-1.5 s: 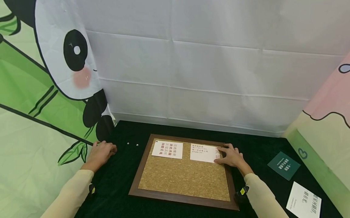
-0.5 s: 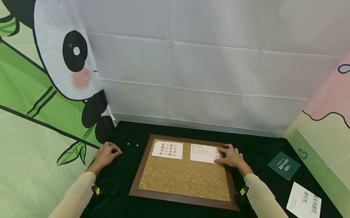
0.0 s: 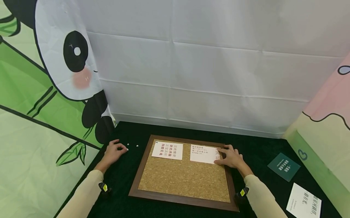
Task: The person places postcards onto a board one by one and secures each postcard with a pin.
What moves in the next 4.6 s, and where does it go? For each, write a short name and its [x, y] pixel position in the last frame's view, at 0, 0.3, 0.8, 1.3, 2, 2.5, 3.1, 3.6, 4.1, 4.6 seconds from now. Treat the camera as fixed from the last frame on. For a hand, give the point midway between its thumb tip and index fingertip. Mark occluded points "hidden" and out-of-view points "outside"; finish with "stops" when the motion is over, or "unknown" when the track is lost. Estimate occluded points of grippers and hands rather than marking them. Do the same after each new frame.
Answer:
small metal pin: [127, 150] [137, 145] [154, 139] [176, 138] [191, 144] [192, 145] hidden hidden hidden hidden
left hand: [122, 150] [131, 145] [147, 140] [170, 139] [183, 144] [185, 145] [185, 144] [187, 142] stops
right hand: [211, 154] [211, 154] [211, 154] [211, 154] [211, 154] [211, 154] [211, 154] [212, 154] [212, 153] [243, 150]

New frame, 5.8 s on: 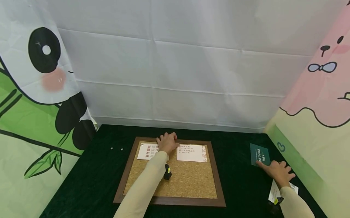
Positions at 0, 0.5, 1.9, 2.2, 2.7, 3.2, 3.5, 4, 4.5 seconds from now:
teal postcard: [260, 156] [258, 156] [252, 156] [251, 155] [251, 153] [251, 150] [247, 149] [235, 148] [221, 149]
right hand: [261, 163] [260, 164] [260, 161] [262, 159] [263, 155] [263, 152] [259, 150] [247, 146] [232, 146]

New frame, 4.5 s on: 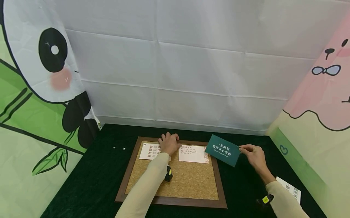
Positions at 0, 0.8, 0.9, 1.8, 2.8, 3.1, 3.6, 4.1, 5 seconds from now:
teal postcard: [223, 150] [203, 162] [201, 164] [197, 174] stops
left hand: [176, 142] [176, 142] [176, 142] [176, 140] [176, 140] [176, 140] [167, 136] [131, 133] [109, 144]
right hand: [234, 147] [214, 155] [212, 156] [205, 164] [204, 172] [204, 174] stops

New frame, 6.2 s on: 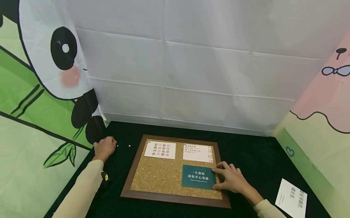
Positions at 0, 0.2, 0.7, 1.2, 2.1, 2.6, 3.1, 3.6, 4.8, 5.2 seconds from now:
small metal pin: [118, 146] hidden hidden hidden [123, 146] [133, 142] [143, 142] [156, 143] [181, 160] [183, 164]
left hand: [111, 143] [113, 144] [114, 145] [114, 146] [117, 144] [127, 142] [137, 142] [151, 143] [174, 157] [177, 162]

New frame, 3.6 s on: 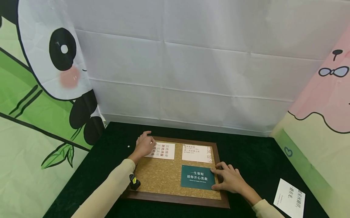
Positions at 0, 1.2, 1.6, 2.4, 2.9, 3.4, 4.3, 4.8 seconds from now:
small metal pin: [155, 144] [180, 160] [182, 164] stops
left hand: [150, 144] [173, 158] [176, 162] [176, 163] [177, 163] [177, 163] [176, 155] [176, 154]

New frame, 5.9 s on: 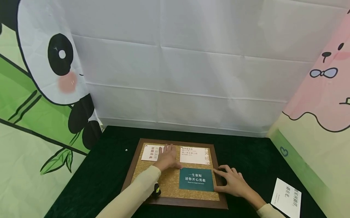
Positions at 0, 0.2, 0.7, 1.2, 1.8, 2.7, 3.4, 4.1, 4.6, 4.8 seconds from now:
white postcard with black text: [286, 198] [286, 198] [286, 198] [286, 198] [285, 197] [277, 194] [274, 193] [268, 191] [261, 189] [260, 189]
right hand: [208, 178] [223, 176] [265, 187] [286, 207] [284, 208] [277, 197] [280, 202] [272, 197] [265, 192] [263, 189]

